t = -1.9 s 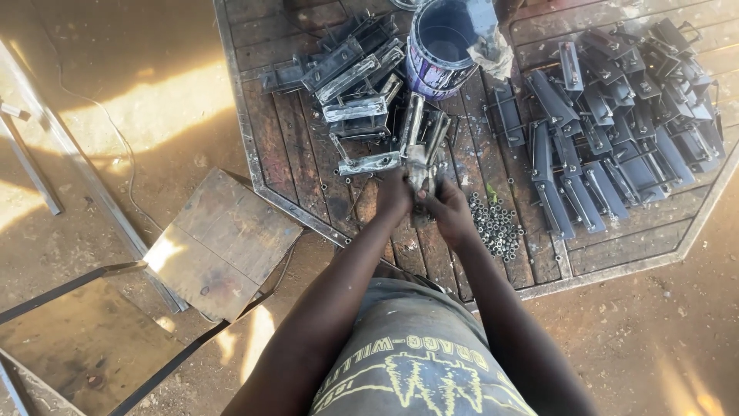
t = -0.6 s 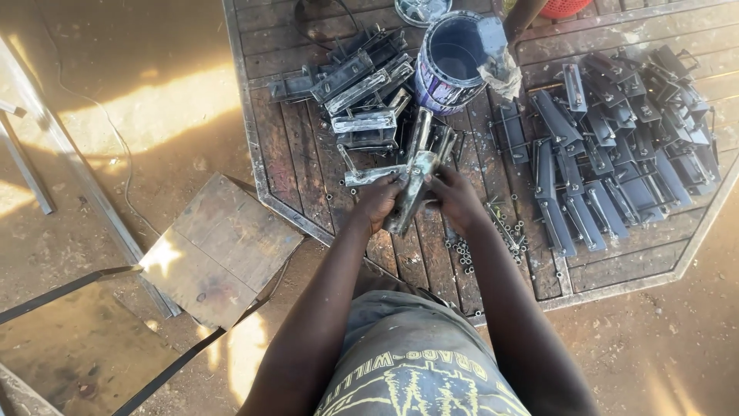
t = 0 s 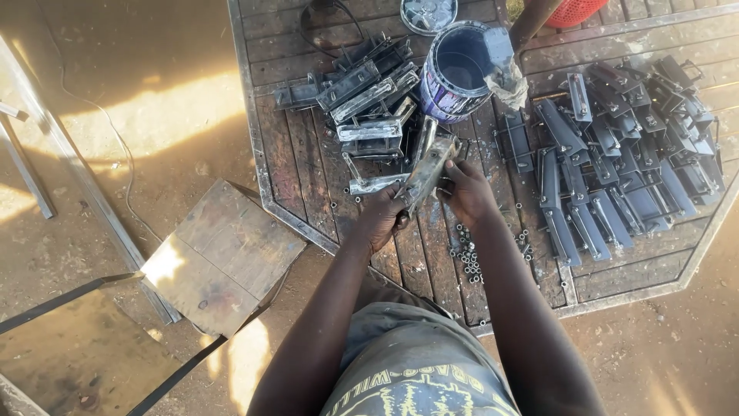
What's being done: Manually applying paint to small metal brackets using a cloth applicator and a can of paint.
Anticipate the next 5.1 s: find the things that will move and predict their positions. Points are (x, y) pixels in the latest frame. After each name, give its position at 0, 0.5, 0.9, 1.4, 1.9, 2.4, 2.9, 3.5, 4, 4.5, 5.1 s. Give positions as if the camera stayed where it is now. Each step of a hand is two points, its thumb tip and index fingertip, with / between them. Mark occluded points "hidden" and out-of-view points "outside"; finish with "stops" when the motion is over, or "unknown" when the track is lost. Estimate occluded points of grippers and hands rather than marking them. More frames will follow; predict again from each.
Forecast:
metal channel bracket: (424, 176) (387, 135) (397, 92) (383, 88) (386, 83) (381, 79) (385, 80) (389, 89) (388, 90) (392, 90) (398, 89)
paintbrush with rag-wrapped handle: (503, 72) (503, 71) (519, 16) (461, 38) (463, 32) (461, 42) (470, 31) (505, 33) (477, 39) (472, 31) (500, 23)
left hand: (415, 192)/(415, 194) (380, 167)/(371, 158) (392, 117)/(394, 120) (380, 112)/(381, 118) (379, 109)/(381, 115) (375, 105)/(380, 110) (380, 105)/(382, 110) (390, 109)/(388, 113) stops
right hand: (447, 162)/(447, 164) (506, 81)/(505, 99) (532, 8)/(540, 3) (470, 51)/(466, 42) (462, 44)/(474, 48) (466, 60)/(469, 60) (471, 42)/(487, 34) (505, 39)/(512, 38) (473, 59)/(491, 52) (466, 42)/(485, 37) (495, 26)/(506, 24)

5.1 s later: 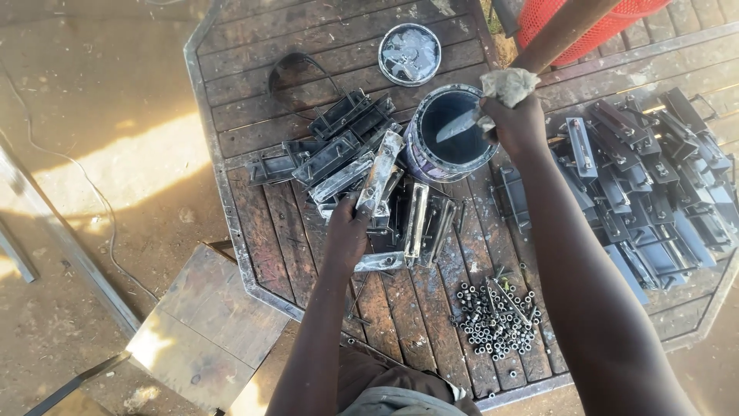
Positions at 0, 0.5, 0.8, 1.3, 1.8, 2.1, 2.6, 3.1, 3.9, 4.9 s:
metal channel bracket: (380, 173) (382, 175) (391, 174) (402, 176) (419, 205) (423, 211) (427, 212) (432, 208) (394, 190) (405, 180)
paintbrush with rag-wrapped handle: (490, 104) (524, 122) (538, 135) (515, 153) (513, 185) (520, 199) (550, 184) (582, 188) (491, 121) (519, 134)
left hand: (367, 203)/(368, 197) (367, 202)/(369, 198) (358, 191)/(367, 193) (373, 192)/(377, 193) (388, 207)/(398, 211) (387, 215)/(400, 219) (382, 216)/(395, 221) (383, 221)/(394, 226) (353, 211)/(359, 201) (368, 202)/(371, 190)
right hand: (483, 102)/(496, 95) (525, 124)/(532, 112) (534, 139)/(547, 123) (516, 154)/(519, 145) (497, 187)/(508, 171) (505, 204)/(528, 183) (543, 189)/(561, 167) (572, 191)/(585, 176) (488, 127)/(498, 118) (518, 142)/(528, 132)

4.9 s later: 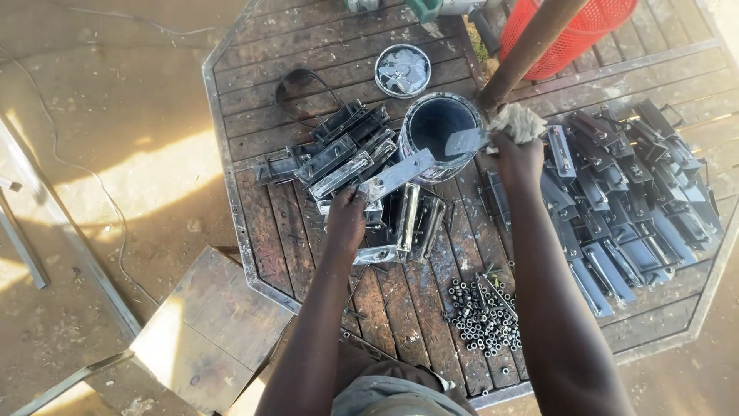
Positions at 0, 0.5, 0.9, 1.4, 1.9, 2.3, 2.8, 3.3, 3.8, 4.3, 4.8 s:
metal channel bracket: (396, 176) (404, 185) (414, 186) (411, 183) (413, 186) (407, 178) (417, 183) (419, 178) (424, 165) (419, 164) (438, 191)
paintbrush with rag-wrapped handle: (497, 132) (458, 162) (480, 151) (489, 155) (462, 161) (524, 155) (543, 141) (483, 201) (468, 192) (458, 229) (552, 165)
left hand: (361, 194)/(365, 185) (375, 192)/(387, 192) (382, 191)/(394, 192) (371, 195)/(377, 187) (382, 196)/(396, 191) (371, 196)/(378, 204) (375, 204)/(376, 213) (376, 203)/(377, 217) (394, 193)/(392, 206) (390, 188)/(393, 200) (397, 211)/(400, 216)
right hand: (495, 139)/(505, 131) (455, 161)/(460, 144) (475, 157)/(480, 141) (491, 160)/(499, 142) (467, 163)/(470, 143) (520, 157)/(533, 134) (535, 147)/(553, 128) (490, 193)/(504, 171) (456, 223)/(464, 206) (451, 258)/(452, 241) (537, 175)/(559, 157)

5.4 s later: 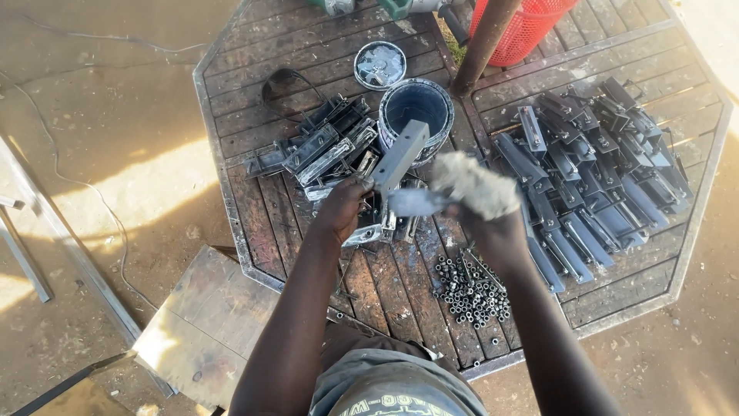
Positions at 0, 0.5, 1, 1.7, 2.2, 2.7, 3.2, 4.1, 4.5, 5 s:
metal channel bracket: (398, 157) (410, 180) (414, 181) (404, 179) (380, 184) (359, 183) (320, 220) (361, 155) (375, 145) (382, 142)
paintbrush with rag-wrapped handle: (456, 193) (472, 148) (478, 152) (486, 166) (504, 170) (506, 168) (463, 113) (459, 80) (463, 97) (424, 115)
left hand: (371, 180)/(381, 183) (382, 186)/(388, 187) (388, 186)/(392, 191) (377, 179)/(380, 184) (363, 198)/(365, 192) (342, 179)/(340, 150) (274, 218)/(282, 223) (325, 167)/(328, 168) (346, 162)/(346, 156) (355, 155)/(355, 147)
right hand: (437, 207)/(444, 184) (480, 151)/(481, 141) (485, 156)/(490, 140) (479, 168)/(481, 149) (507, 169)/(503, 161) (507, 164)/(505, 163) (460, 118)/(475, 108) (463, 80)/(467, 88) (471, 96)/(471, 95) (424, 105)/(428, 102)

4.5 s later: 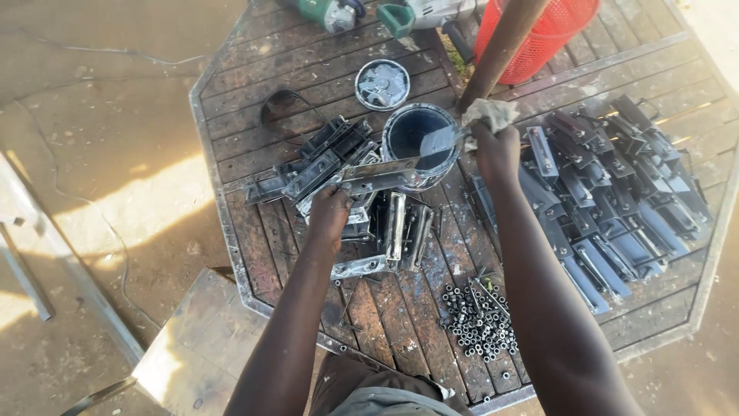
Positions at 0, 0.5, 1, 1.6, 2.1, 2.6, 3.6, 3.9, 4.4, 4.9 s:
metal channel bracket: (378, 177) (384, 175) (399, 165) (401, 168) (407, 175) (405, 174) (401, 171) (399, 171) (409, 175) (407, 172)
paintbrush with rag-wrapped handle: (470, 128) (429, 152) (480, 152) (511, 160) (512, 167) (516, 167) (493, 188) (449, 188) (451, 172) (445, 173)
left hand: (347, 195)/(346, 188) (356, 189)/(356, 179) (360, 185)/(365, 177) (357, 193)/(353, 181) (366, 186)/(368, 183) (364, 193)/(367, 184) (367, 190)/(372, 186) (369, 188)/(372, 186) (371, 185)/(369, 180) (373, 180)/(378, 181)
right hand: (478, 129)/(478, 126) (429, 143)/(433, 138) (486, 145)/(490, 141) (518, 156)/(517, 148) (517, 161)/(516, 159) (520, 166)/(521, 157) (490, 199)/(501, 176) (451, 216)/(451, 184) (447, 194)/(456, 164) (434, 186)/(446, 165)

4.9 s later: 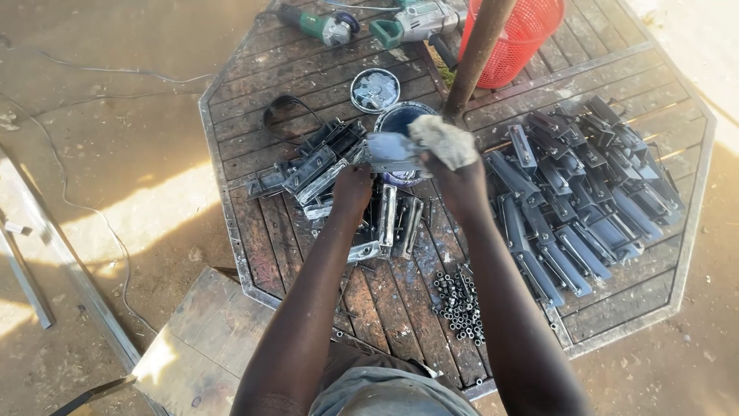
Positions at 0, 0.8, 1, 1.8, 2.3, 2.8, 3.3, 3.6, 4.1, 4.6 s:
metal channel bracket: (396, 161) (392, 149) (389, 150) (385, 146) (353, 148) (346, 146) (386, 147) (385, 137) (391, 134) (392, 137)
paintbrush with rag-wrapped handle: (424, 144) (457, 135) (419, 150) (466, 124) (423, 110) (422, 108) (424, 112) (430, 123) (468, 122) (486, 117)
left hand: (364, 167)/(370, 171) (357, 166)/(371, 173) (358, 163)/(374, 171) (348, 162)/(358, 167) (324, 158)/(316, 161) (314, 162)/(317, 161) (353, 157)/(354, 158) (351, 149)/(364, 152) (351, 145)/(364, 153) (354, 151)/(364, 158)
right hand: (413, 155)/(424, 138) (447, 154)/(461, 136) (410, 174)/(430, 148) (461, 138)/(475, 119) (425, 114)/(437, 114) (414, 114)/(432, 121) (422, 113)/(433, 90) (431, 144)/(440, 126) (468, 136)/(479, 119) (488, 121)/(495, 109)

